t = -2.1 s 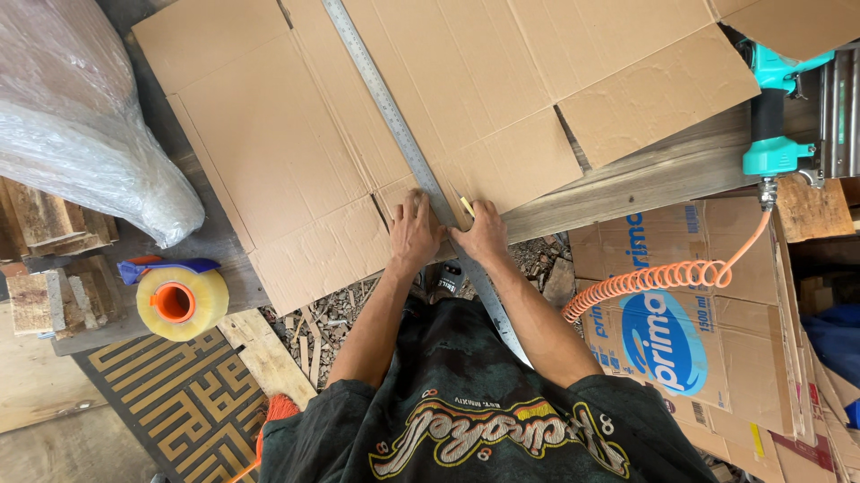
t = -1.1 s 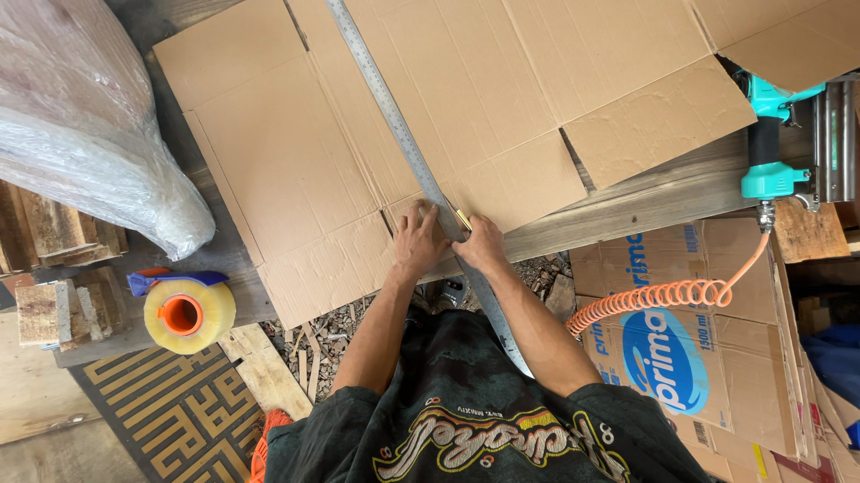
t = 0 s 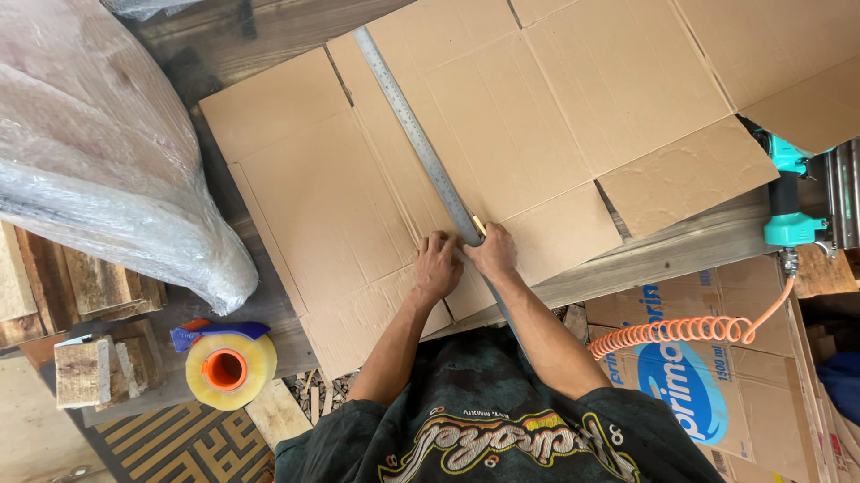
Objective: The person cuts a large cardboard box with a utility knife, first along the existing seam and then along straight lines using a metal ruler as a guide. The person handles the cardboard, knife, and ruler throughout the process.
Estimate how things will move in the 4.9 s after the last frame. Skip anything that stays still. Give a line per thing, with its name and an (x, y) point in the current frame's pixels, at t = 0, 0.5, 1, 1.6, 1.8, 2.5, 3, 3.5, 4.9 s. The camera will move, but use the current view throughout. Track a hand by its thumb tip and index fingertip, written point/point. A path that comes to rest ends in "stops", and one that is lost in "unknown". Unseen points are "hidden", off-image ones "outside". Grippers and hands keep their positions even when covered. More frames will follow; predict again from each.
yellow and black utility knife: (480, 227) (464, 221) (469, 230) (463, 225) (462, 224) (459, 231) stops
left hand: (460, 267)/(456, 239) (449, 257)/(443, 227) (454, 256)/(449, 220) (447, 250)/(447, 219) (450, 255)/(449, 220) (449, 255)/(449, 225) stops
right hand: (468, 245)/(481, 234) (451, 240)/(470, 227) (460, 238)/(465, 233) (451, 247)/(468, 229) stops

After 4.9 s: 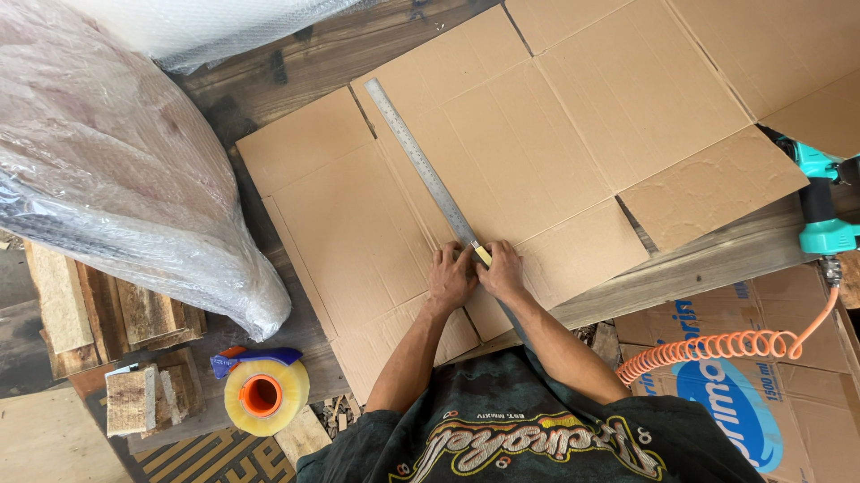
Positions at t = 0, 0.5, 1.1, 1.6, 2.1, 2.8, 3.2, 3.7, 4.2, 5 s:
long metal ruler: (462, 231) (466, 223) (469, 224) (468, 225) (469, 225) (452, 224) (476, 232) (603, 226) (505, 206) (256, 191)
yellow and black utility knife: (484, 255) (484, 251) (486, 253) (485, 252) (486, 252) (478, 242) (490, 235) (497, 206) (377, 214) (130, 215)
plastic-wrapped round slab: (118, 161) (118, 161) (118, 161) (118, 161) (118, 161) (118, 161) (118, 161) (118, 161) (118, 161) (102, 152)
left hand: (476, 275)/(472, 249) (479, 270)/(475, 241) (479, 270)/(475, 239) (482, 267)/(476, 239) (481, 267)/(476, 239) (475, 265)/(462, 231) (484, 248)/(449, 209) (424, 221)/(404, 200) (368, 263)/(294, 228) (44, 263)/(7, 273)
right hand: (479, 266)/(486, 248) (478, 256)/(486, 244) (481, 261)/(488, 246) (480, 259)/(489, 245) (480, 260)/(490, 245) (478, 254)/(479, 242) (488, 248)/(495, 245) (501, 214)/(510, 218) (365, 228)/(398, 221) (106, 243)/(166, 221)

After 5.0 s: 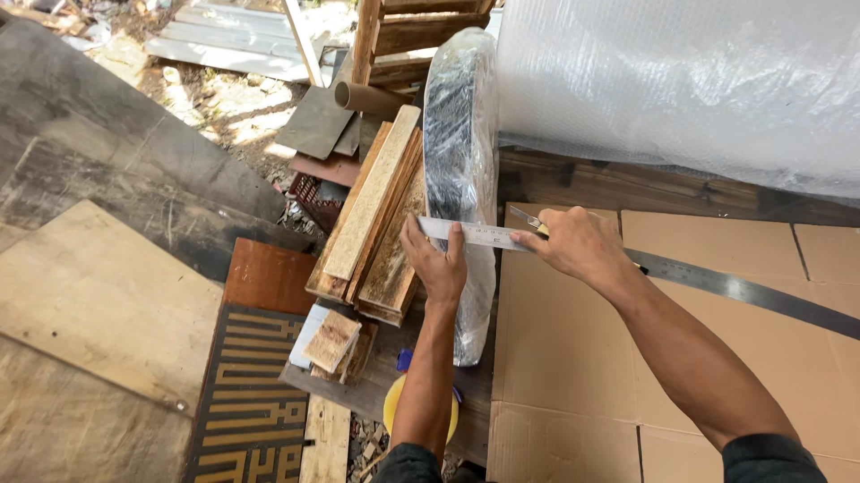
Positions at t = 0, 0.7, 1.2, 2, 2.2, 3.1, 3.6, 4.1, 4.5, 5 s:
long metal ruler: (658, 267) (651, 192) (655, 185) (663, 195) (664, 196) (673, 201) (673, 198) (676, 197) (679, 198) (690, 210)
yellow and black utility knife: (543, 228) (551, 189) (568, 189) (578, 196) (581, 197) (583, 198) (590, 198) stops
plastic-wrapped round slab: (461, 168) (464, 153) (476, 155) (488, 157) (492, 157) stops
left hand: (454, 222)/(410, 212) (491, 212)/(420, 186) (496, 212)/(435, 192) (497, 217)/(441, 189) (500, 215)/(445, 189) (511, 199)/(450, 193) (508, 203)/(453, 192) stops
right hand: (517, 236)/(553, 244) (527, 206)/(568, 196) (543, 203)/(584, 194) (551, 210)/(591, 203) (554, 211)/(594, 204) (558, 212)/(597, 207) stops

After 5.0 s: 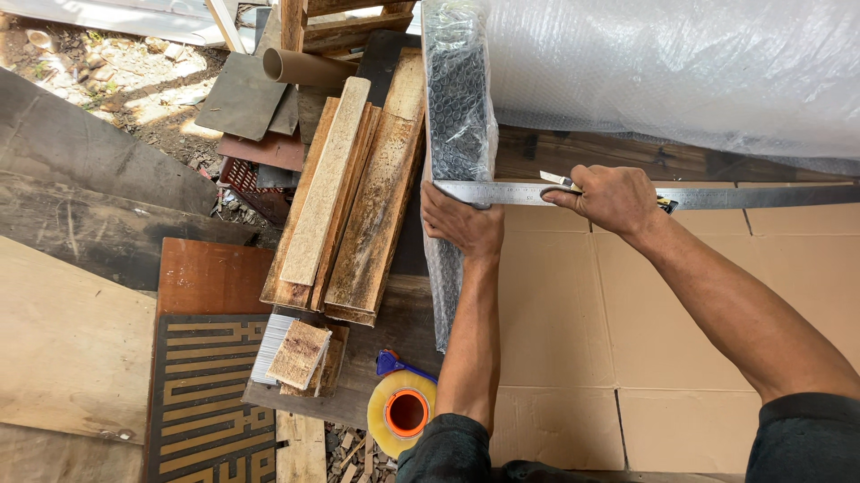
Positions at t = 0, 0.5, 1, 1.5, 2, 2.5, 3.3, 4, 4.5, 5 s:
long metal ruler: (692, 199) (787, 304) (821, 362) (746, 333) (629, 275) (683, 292) (662, 292) stops
yellow and black utility knife: (574, 186) (625, 234) (606, 299) (586, 275) (496, 225) (550, 244) (529, 227) (467, 144) (434, 171) (494, 214)
plastic-wrapped round slab: (460, 141) (428, 141) (422, 148) (415, 165) (425, 152) (416, 166) (426, 170) (428, 173) (405, 166) (411, 169)
left hand: (491, 197)/(426, 183) (520, 222)/(471, 188) (483, 248)/(412, 231) (462, 220)/(395, 206) (483, 216)/(399, 200) (452, 212)/(389, 199) (468, 219)/(404, 208) (462, 216)/(407, 206) (439, 224)/(372, 203) (460, 255)/(395, 253)
right hand: (548, 200)/(587, 193) (602, 238)/(636, 245) (585, 309)/(617, 306) (563, 279)/(599, 281) (468, 240)/(496, 223) (534, 246)/(558, 251) (506, 229)/(522, 224) (419, 155)/(481, 95) (398, 181)/(432, 119) (477, 220)/(486, 199)

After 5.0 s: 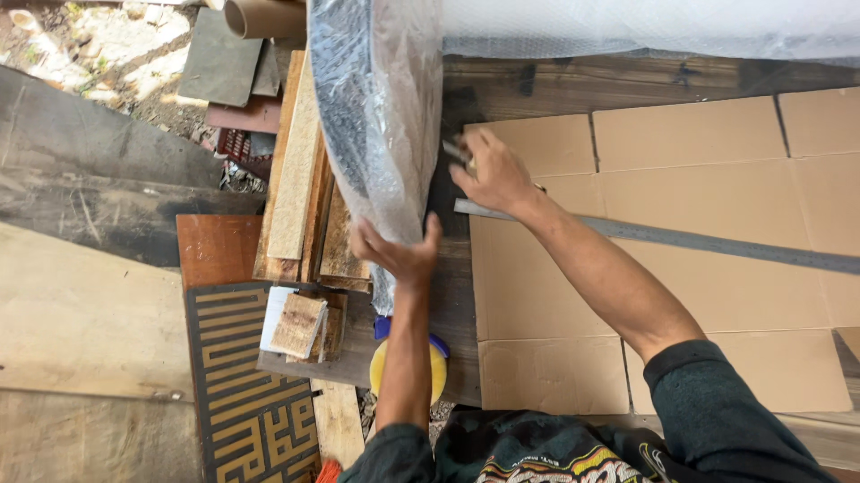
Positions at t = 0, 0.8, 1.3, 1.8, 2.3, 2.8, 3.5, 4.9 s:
long metal ruler: (672, 237) (736, 252) (747, 259) (756, 262) (786, 322) (793, 448) (754, 407) (561, 327)
yellow and black utility knife: (470, 164) (626, 253) (652, 264) (683, 281) (728, 348) (705, 416) (678, 405) (615, 343)
plastic-wrapped round slab: (380, 121) (442, 253) stops
left hand: (435, 212)/(363, 218) (486, 223)/(455, 211) (474, 239)/(464, 229) (495, 279)/(490, 287) (519, 351)/(507, 353) (510, 365)/(466, 365) (502, 365)/(496, 353) (549, 345)/(545, 313)
right hand: (451, 171)/(461, 147) (584, 236)/(581, 227) (573, 243)/(589, 250) (582, 272)/(606, 272) (615, 349)/(636, 334) (602, 401)/(618, 392) (566, 391)/(593, 381) (588, 328)/(607, 294)

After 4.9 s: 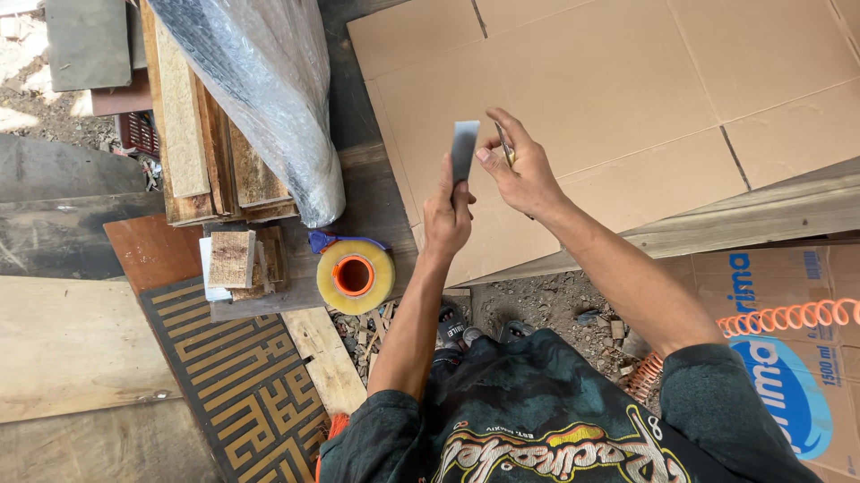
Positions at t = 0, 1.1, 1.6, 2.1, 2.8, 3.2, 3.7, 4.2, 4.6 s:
long metal ruler: (461, 158) (456, 236) (460, 210) (450, 286) (454, 311) (453, 296) (446, 290) (440, 281) (439, 275)
yellow and black utility knife: (511, 156) (483, 153) (482, 106) (437, 136) (436, 171) (520, 141) (600, 107) (589, 78) (580, 52)
flattened cardboard box: (611, 94) (615, 75) (618, 37) (602, 30) (602, 30) (598, 28) (615, 23) (607, 5) outside
left hand: (460, 187)/(447, 156) (416, 220)/(403, 216) (427, 167)/(422, 171) (446, 193)/(422, 193) (439, 214)/(424, 209) (433, 208)/(410, 207) (448, 191)/(434, 196) (439, 175)/(423, 180) (440, 166)/(423, 171)
right hand: (483, 150)/(491, 111) (470, 156)/(465, 156) (471, 108)/(467, 109) (429, 147)/(425, 143) (432, 183)/(417, 175) (469, 187)/(451, 150) (528, 126)/(543, 89) (520, 106)/(529, 72) (511, 83)/(520, 49)

